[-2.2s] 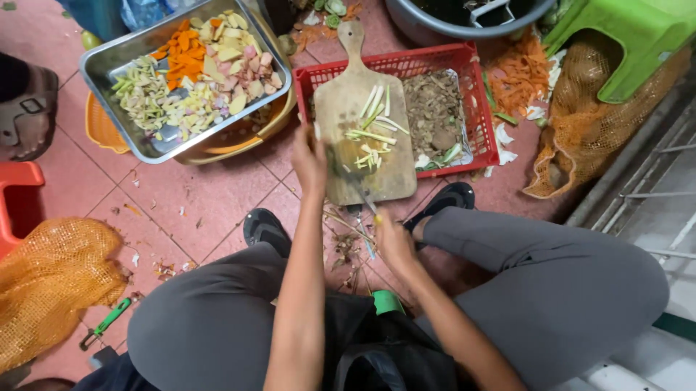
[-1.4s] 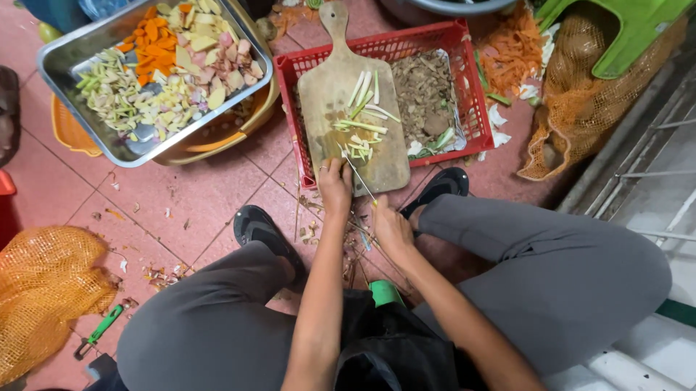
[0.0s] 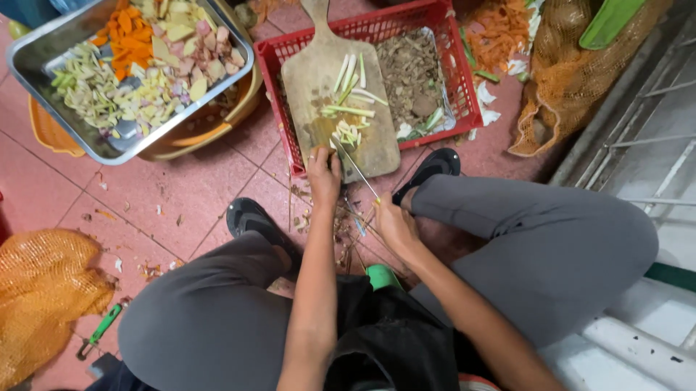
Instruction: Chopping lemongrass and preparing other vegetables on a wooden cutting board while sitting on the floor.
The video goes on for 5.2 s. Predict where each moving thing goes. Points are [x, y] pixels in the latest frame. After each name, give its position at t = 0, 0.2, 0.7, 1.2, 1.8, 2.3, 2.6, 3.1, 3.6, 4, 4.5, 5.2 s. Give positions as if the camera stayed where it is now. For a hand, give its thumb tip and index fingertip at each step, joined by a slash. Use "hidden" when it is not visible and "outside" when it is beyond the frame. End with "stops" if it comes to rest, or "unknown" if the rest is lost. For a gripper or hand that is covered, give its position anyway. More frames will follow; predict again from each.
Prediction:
yellow-handled knife: [369, 187] [366, 186] [361, 182] [361, 183] [355, 172] [364, 188] [355, 176] [367, 191] [353, 176] [363, 184] [358, 185] [355, 194]
right hand: [375, 204]/[385, 203] [373, 203]/[383, 203] [369, 200]/[381, 201] [369, 200]/[379, 200] [357, 185]/[368, 184] [375, 207]/[383, 205] [359, 188]/[369, 187] [374, 209]/[382, 207] [357, 186]/[367, 186] [370, 201]/[378, 200] [364, 202]/[375, 201] [365, 217]/[370, 217]

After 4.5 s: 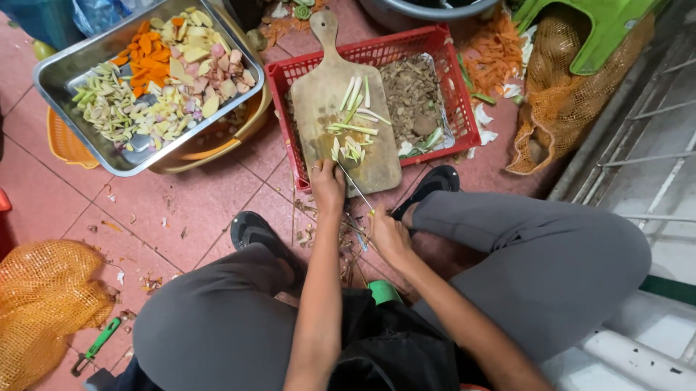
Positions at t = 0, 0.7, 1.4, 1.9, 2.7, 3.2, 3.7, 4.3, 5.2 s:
yellow-handled knife: [363, 198] [360, 207] [363, 212] [359, 189] [365, 200] [355, 199] [365, 209] [373, 173] [355, 110]
bunch of sliced lemongrass: [352, 149] [352, 149] [352, 149] [352, 149] [352, 149] [352, 149] [352, 149] [355, 153] [351, 133]
left hand: [337, 168]/[334, 164] [334, 175]/[331, 172] [330, 175]/[328, 171] [331, 167]/[329, 163] [328, 168]/[327, 165] [329, 176]/[327, 170] [329, 171]/[322, 164] [343, 163]/[332, 141] [339, 136]/[336, 127]
right hand: [369, 214]/[380, 214] [370, 229]/[375, 229] [369, 228]/[379, 223] [364, 203]/[376, 200] [370, 214]/[381, 216] [359, 209]/[369, 209] [373, 223]/[382, 222] [375, 189]/[381, 194] [346, 132]/[352, 134]

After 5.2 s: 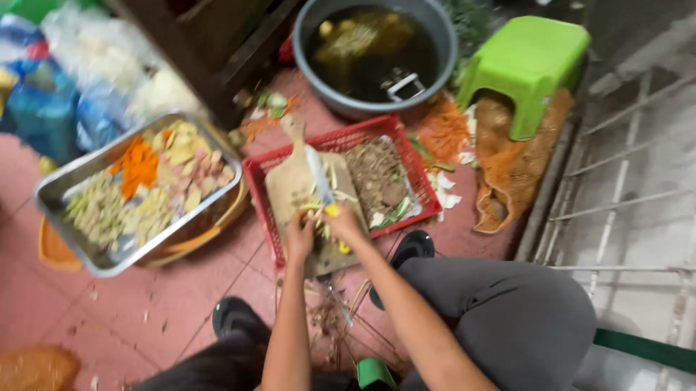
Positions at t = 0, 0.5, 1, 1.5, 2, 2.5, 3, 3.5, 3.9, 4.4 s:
yellow-handled knife: [325, 195] [327, 188] [337, 185] [321, 194] [327, 192] [333, 190] [347, 189] [349, 207] [342, 252] [341, 270]
lemongrass stalk piece: [311, 186] [311, 186] [311, 186] [311, 186] [311, 186] [311, 186] [311, 186] [306, 180] [299, 240] [307, 249]
left hand: [312, 220]/[309, 211] [314, 211]/[309, 202] [318, 216]/[315, 207] [313, 208]/[311, 203] [310, 206]/[310, 200] [318, 208]/[315, 205] [320, 218]/[318, 211] [305, 186]/[303, 181] [305, 246]/[295, 232] [313, 249]/[312, 245]
right hand: [318, 217]/[325, 217] [317, 210]/[320, 208] [326, 203]/[330, 204] [316, 215]/[320, 209] [318, 212]/[322, 213] [328, 209]/[336, 210] [341, 207]/[347, 210] [340, 224]/[345, 226] [344, 265]/[354, 264] [349, 284]/[360, 281]

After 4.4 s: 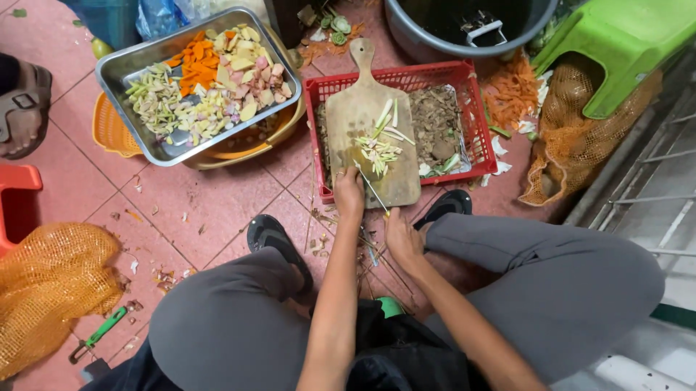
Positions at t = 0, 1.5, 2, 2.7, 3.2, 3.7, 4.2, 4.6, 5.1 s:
yellow-handled knife: [380, 202] [381, 212] [375, 207] [376, 202] [366, 195] [375, 209] [376, 205] [379, 210] [373, 200]
right hand: [386, 216]/[396, 216] [385, 229]/[395, 231] [377, 221]/[387, 221] [380, 218]/[387, 215] [373, 207]/[375, 207] [383, 225]/[389, 225] [382, 221]/[386, 218] [387, 227]/[392, 227] [377, 208]/[382, 208]

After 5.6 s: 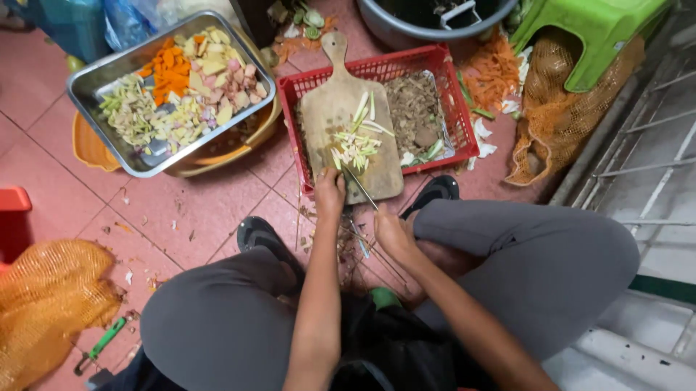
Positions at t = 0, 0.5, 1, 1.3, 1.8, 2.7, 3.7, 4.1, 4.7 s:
yellow-handled knife: [371, 201] [357, 190] [367, 200] [360, 189] [368, 197] [388, 184] [357, 111] stops
lemongrass stalk piece: [337, 163] [337, 167] [337, 161] [339, 162] [337, 159] [334, 148] hidden hidden hidden
bunch of sliced lemongrass: [357, 149] [357, 149] [357, 149] [357, 149] [357, 149] [357, 149] [347, 131] [349, 137] [346, 138]
left hand: [340, 174]/[338, 170] [340, 181]/[339, 176] [340, 179]/[340, 174] [341, 179]/[340, 173] [339, 177]/[337, 173] [341, 151]/[326, 146] [336, 132]/[334, 123] [344, 128]/[343, 125] [337, 127]/[338, 124]
right hand: [376, 213]/[383, 213] [363, 200]/[368, 199] [379, 215]/[383, 214] [368, 202]/[372, 199] [377, 212]/[383, 214] [391, 199]/[396, 204] [344, 134]/[352, 128] [346, 132]/[349, 128] [344, 134]/[345, 130]

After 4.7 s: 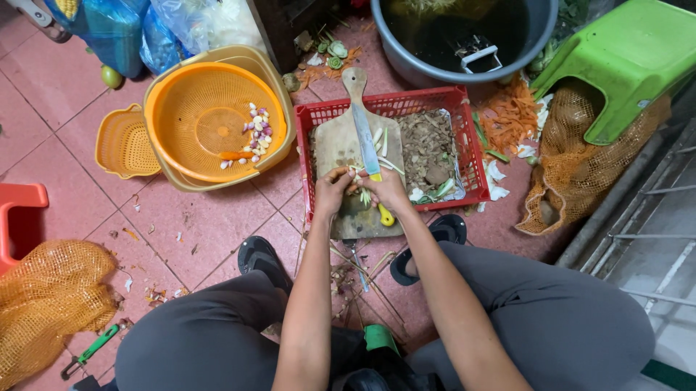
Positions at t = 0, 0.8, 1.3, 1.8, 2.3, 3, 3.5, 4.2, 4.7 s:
yellow-handled knife: [371, 163] [387, 161] [393, 166] [405, 185] [369, 232] [362, 228] [371, 239] [370, 246] [371, 240]
lemongrass stalk piece: hidden hidden hidden [340, 152] [343, 216] [346, 206] stops
left hand: [352, 173]/[354, 169] [356, 175]/[352, 176] [356, 157]/[352, 156] [348, 151]/[343, 147] [345, 220]/[338, 207] [346, 216]/[345, 210] stops
right hand: [359, 181]/[360, 176] [373, 174]/[375, 173] [378, 175]/[380, 176] [398, 196]/[404, 191] [372, 247]/[381, 246] [364, 238]/[375, 240] [374, 252]/[387, 254] [375, 259]/[386, 258] [373, 251]/[385, 251]

